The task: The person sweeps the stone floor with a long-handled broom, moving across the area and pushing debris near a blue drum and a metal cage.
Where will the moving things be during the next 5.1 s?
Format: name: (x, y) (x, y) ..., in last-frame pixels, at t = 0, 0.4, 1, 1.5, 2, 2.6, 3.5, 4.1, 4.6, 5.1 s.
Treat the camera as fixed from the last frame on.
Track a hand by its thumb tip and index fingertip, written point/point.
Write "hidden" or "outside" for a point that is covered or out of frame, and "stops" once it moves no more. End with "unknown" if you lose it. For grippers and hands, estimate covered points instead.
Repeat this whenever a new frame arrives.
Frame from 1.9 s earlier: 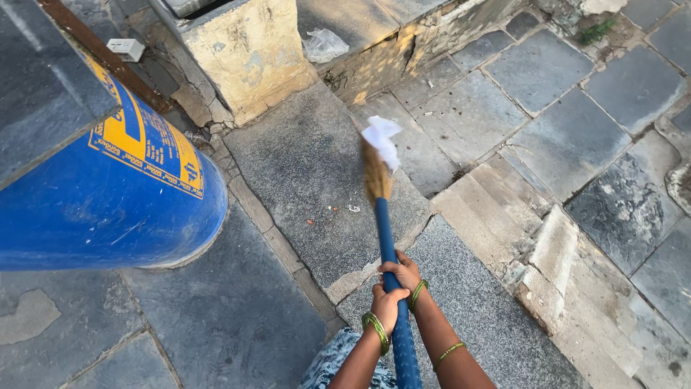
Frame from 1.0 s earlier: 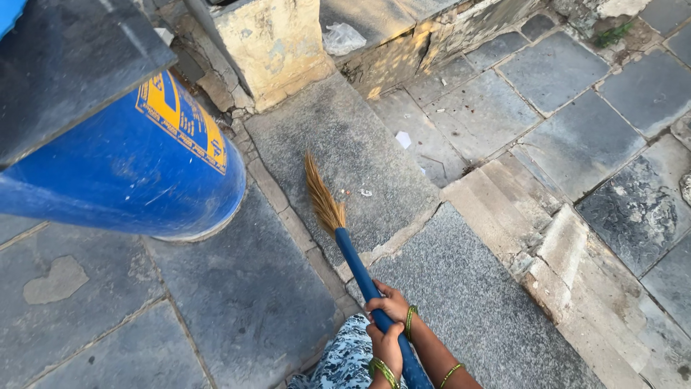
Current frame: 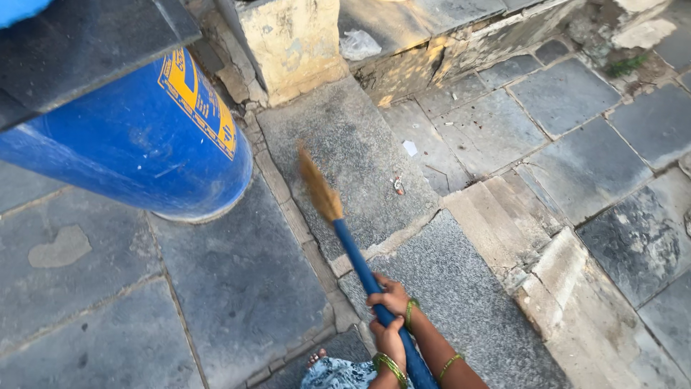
grass broom with blue handle: (348, 242) (379, 260) (426, 234) (372, 283) (376, 299) (369, 304) (390, 315) (425, 292) (480, 265) (441, 288)
left hand: (397, 316)/(383, 313) (431, 316)/(413, 318) (459, 304)/(448, 304) (441, 345)/(421, 342) (428, 362)/(410, 357) (388, 358)/(412, 363) (416, 352)/(423, 356) (456, 320)/(462, 333) (508, 305)/(507, 306) (498, 325)/(482, 325)
right hand: (370, 303)/(371, 273) (405, 309)/(404, 286) (434, 288)/(440, 265) (406, 341)/(403, 309) (396, 355)/(400, 328) (387, 359)/(394, 339) (421, 370)/(424, 349) (460, 337)/(457, 330) (500, 307)/(490, 302) (484, 336)/(473, 312)

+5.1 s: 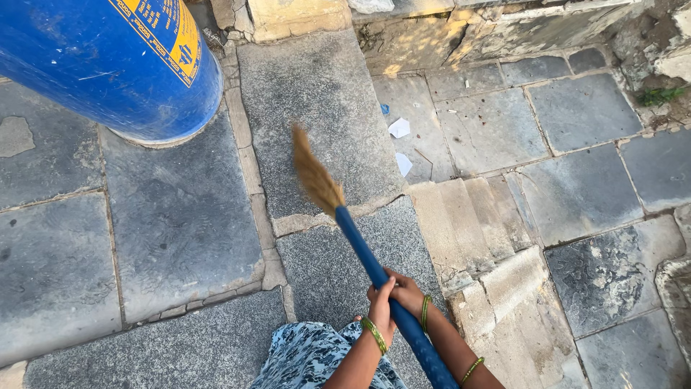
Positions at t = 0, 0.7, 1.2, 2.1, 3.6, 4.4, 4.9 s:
grass broom with blue handle: (354, 236) (407, 243) (379, 223) (412, 273) (365, 218) (330, 179) (320, 193)
left hand: (392, 279)/(384, 279) (430, 288)/(431, 292) (401, 284)/(390, 275) (443, 327)/(443, 327) (385, 255)/(383, 257) (349, 233)/(340, 229) (336, 231)/(337, 232)
right hand: (381, 290)/(383, 268) (420, 295)/(422, 278) (398, 296)/(401, 264) (433, 335)/(435, 314) (377, 265)/(379, 246) (344, 240)/(348, 213) (336, 240)/(337, 220)

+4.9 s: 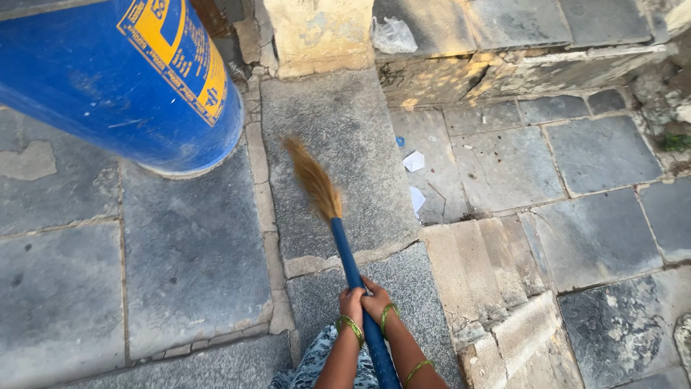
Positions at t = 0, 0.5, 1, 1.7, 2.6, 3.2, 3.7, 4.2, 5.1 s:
grass broom with blue handle: (343, 245) (392, 243) (399, 214) (328, 231) (394, 175) (311, 183) (340, 150) (385, 163) (299, 169)
left hand: (359, 287)/(359, 285) (401, 279)/(395, 279) (397, 263)/(394, 256) (350, 268)/(351, 267) (399, 232)/(392, 226) (335, 218)/(338, 218) (350, 166)/(356, 175) (384, 183)/(386, 193) (317, 191)/(320, 190)
right hand: (360, 299)/(360, 275) (396, 288)/(403, 273) (393, 271)/(404, 250) (348, 275)/(348, 257) (395, 239)/(404, 217) (338, 223)/(334, 205) (350, 178)/(353, 169) (382, 193)/(390, 183) (318, 204)/(318, 187)

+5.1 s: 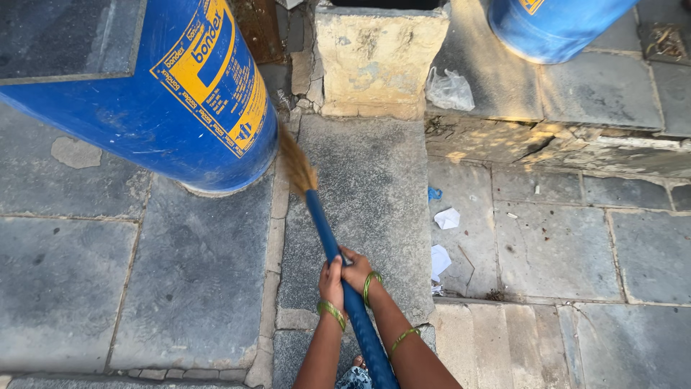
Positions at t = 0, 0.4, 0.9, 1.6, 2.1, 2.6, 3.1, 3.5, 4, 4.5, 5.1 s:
grass broom with blue handle: (323, 225) (368, 216) (406, 241) (326, 262) (412, 269) (425, 261) (324, 269) (247, 315) (227, 341) (168, 335) (191, 322)
left hand: (334, 257)/(340, 253) (376, 242)/(376, 246) (396, 293)/(389, 281) (340, 315)/(336, 308) (418, 322)/(412, 312) (420, 318)/(415, 305) (344, 330)/(340, 323) (277, 359)/(283, 351) (238, 371)/(264, 368) (216, 369)/(223, 356) (236, 335)/(238, 331)
right hand: (333, 268)/(339, 245) (369, 251)/(377, 236) (388, 293)/(405, 276) (341, 323)/(344, 296) (408, 325)/(417, 307) (408, 321)/(425, 303) (335, 340)/(348, 313) (275, 375)/(280, 341) outside/(255, 387) outside/(212, 376) (245, 346)/(237, 339)

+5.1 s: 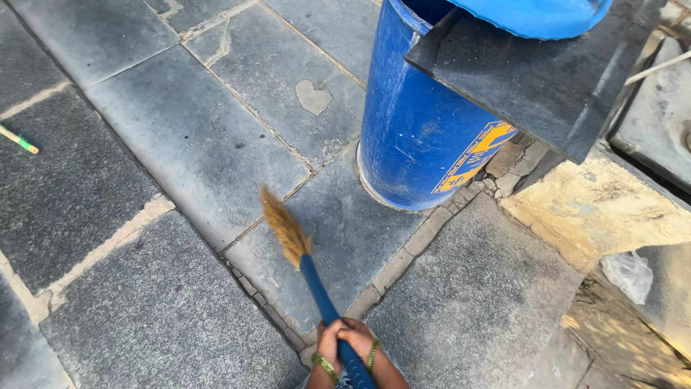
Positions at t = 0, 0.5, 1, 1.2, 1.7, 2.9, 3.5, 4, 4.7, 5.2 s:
grass broom with blue handle: (314, 279) (322, 236) (266, 261) (283, 252) (287, 220) (309, 177) (251, 169) (280, 166) (240, 118) (223, 135)
left hand: (339, 319)/(337, 316) (346, 301)/(335, 286) (296, 302)/(295, 296) (305, 292)/(305, 288) (295, 273)/(296, 262) (316, 220)/(319, 214) (282, 204)/(277, 199) (307, 191)/(305, 192) (259, 157)/(257, 154) (246, 157)/(247, 157)
right hand: (336, 332)/(331, 320) (342, 310)/(337, 289) (295, 310)/(289, 297) (304, 302)/(298, 289) (293, 281)/(299, 263) (315, 228)/(321, 217) (281, 212)/(278, 199) (305, 197)/(301, 192) (258, 164)/(257, 153) (245, 165)/(247, 158)

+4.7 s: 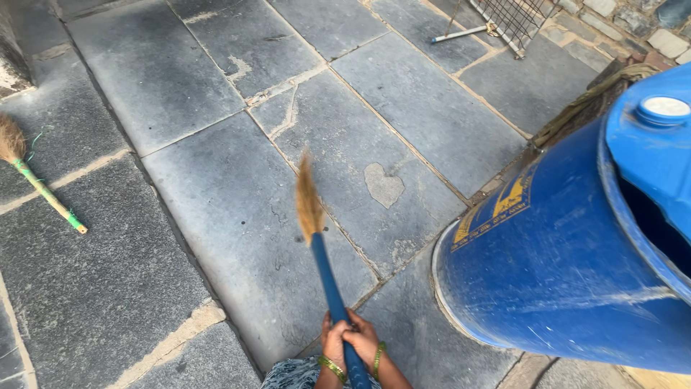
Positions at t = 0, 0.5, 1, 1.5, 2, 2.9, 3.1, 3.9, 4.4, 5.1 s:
grass broom with blue handle: (323, 260) (300, 278) (365, 247) (338, 230) (363, 241) (345, 192) (322, 210) (365, 165) (307, 169) (359, 162)
left hand: (345, 322)/(337, 306) (328, 317)/(325, 310) (380, 293)/(378, 286) (360, 284)/(354, 271) (392, 283)/(385, 278) (372, 236)/(363, 227) (348, 237)/(346, 236) (377, 191)/(375, 194) (333, 196)/(330, 194) (372, 191)/(368, 191)
right hand: (344, 334)/(340, 309) (326, 327)/(325, 308) (377, 296)/(375, 283) (357, 291)/(359, 272) (388, 292)/(381, 278) (369, 244)/(364, 228) (348, 247)/(347, 236) (372, 202)/(371, 198) (329, 205)/(329, 197) (366, 196)/(369, 193)

